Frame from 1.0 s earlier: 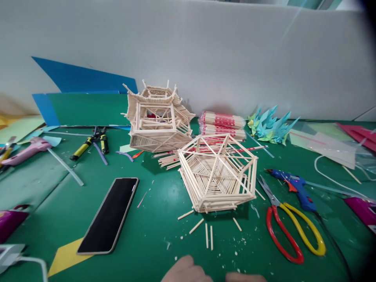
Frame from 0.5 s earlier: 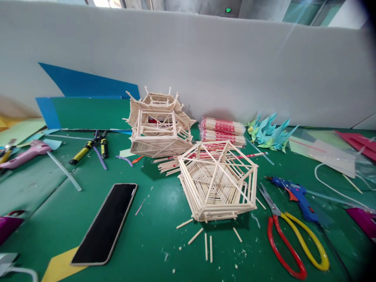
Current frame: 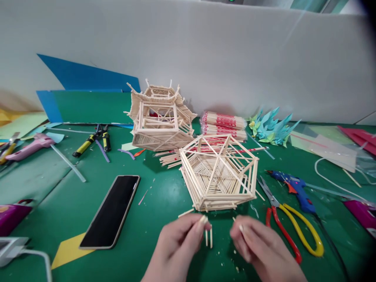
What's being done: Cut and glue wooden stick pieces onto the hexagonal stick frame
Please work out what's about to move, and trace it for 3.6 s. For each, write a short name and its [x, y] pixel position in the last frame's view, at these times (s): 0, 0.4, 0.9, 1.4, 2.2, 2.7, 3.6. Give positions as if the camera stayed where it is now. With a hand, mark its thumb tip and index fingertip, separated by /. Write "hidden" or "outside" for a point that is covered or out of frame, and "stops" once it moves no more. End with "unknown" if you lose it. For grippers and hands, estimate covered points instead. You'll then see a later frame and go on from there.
short wooden stick piece: [203, 220] [202, 220] [178, 211] [186, 208] [188, 210] [187, 213] [188, 215]
short wooden stick piece: [206, 220] [205, 219] [180, 211] [189, 212] [189, 210] [188, 222] [194, 223]
short wooden stick piece: [241, 228] [226, 217] [227, 219] stops
left hand: [201, 227]/[212, 236] [207, 210]/[214, 215] [183, 205]/[187, 205] [189, 210]/[191, 220] [189, 213]/[191, 217] [189, 217]/[190, 218] [185, 210]/[191, 218]
right hand: [239, 228]/[228, 244] [226, 213]/[218, 216] [235, 222]/[234, 216] [256, 222]/[255, 217] [240, 230]/[239, 226] [206, 236]/[209, 234] [210, 239]/[205, 236]

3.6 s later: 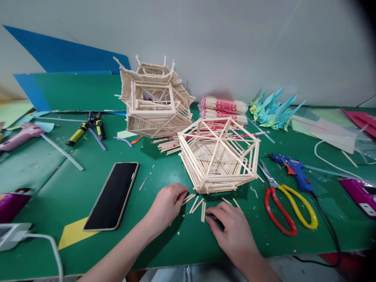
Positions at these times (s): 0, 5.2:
short wooden stick piece: [188, 197] [191, 185]
left hand: [185, 193]/[191, 200] [194, 182]/[198, 193]

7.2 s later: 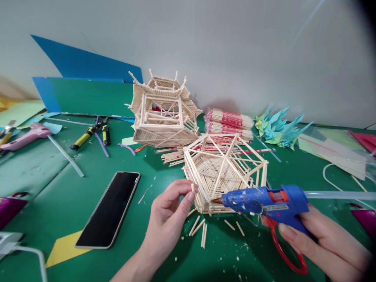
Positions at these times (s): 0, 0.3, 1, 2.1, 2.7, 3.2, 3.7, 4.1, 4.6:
right hand: [278, 224]/[263, 206] [277, 225]/[264, 212] [278, 221]/[265, 209] [278, 224]/[263, 202] [277, 223]/[265, 210] [277, 224]/[265, 209] [279, 225]/[266, 210] [280, 227]/[268, 216] [276, 219]/[262, 203]

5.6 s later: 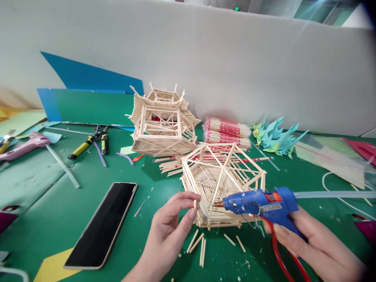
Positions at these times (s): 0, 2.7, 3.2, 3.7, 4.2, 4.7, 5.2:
blue hot glue gun: [268, 206] hidden [325, 192] [305, 205] stops
short wooden stick piece: [196, 205] hidden hidden hidden [213, 215] [212, 211] [212, 210]
left hand: [194, 210]/[199, 210] [202, 198]/[196, 213] [199, 197]/[191, 213] [213, 209]/[205, 227] [212, 217]/[206, 239] [200, 229]/[202, 252] [200, 226]/[201, 251]

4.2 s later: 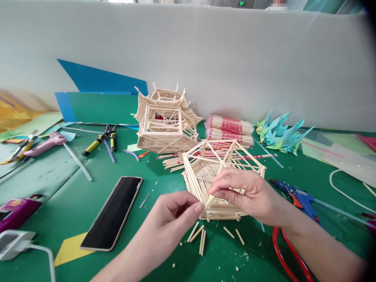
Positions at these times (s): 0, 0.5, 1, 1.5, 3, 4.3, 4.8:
left hand: [207, 204]/[202, 224] [197, 217]/[199, 236] [198, 214]/[198, 236] [198, 214]/[197, 237] [198, 217]/[202, 213] [200, 218]/[208, 216] [197, 218]/[206, 217]
right hand: [218, 195]/[210, 199] [222, 184]/[212, 181] [222, 187]/[212, 185] [216, 190]/[210, 193] [213, 191]/[208, 196] stops

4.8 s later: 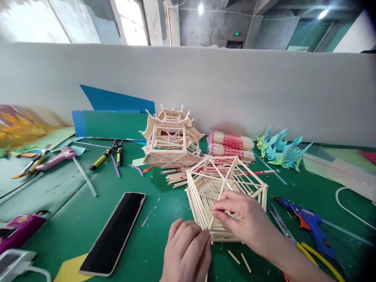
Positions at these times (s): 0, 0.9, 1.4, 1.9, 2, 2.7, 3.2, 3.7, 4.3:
left hand: [202, 239]/[211, 239] [202, 240]/[205, 231] [206, 239]/[213, 235] [205, 238]/[214, 234] [205, 239]/[213, 233] [205, 238]/[215, 236] [206, 236]/[216, 236] [207, 241]/[214, 232] [205, 239]/[216, 235]
right hand: [215, 211]/[210, 216] [217, 212]/[211, 214] [216, 211]/[211, 214] [220, 206]/[214, 207] [218, 210]/[213, 209] stops

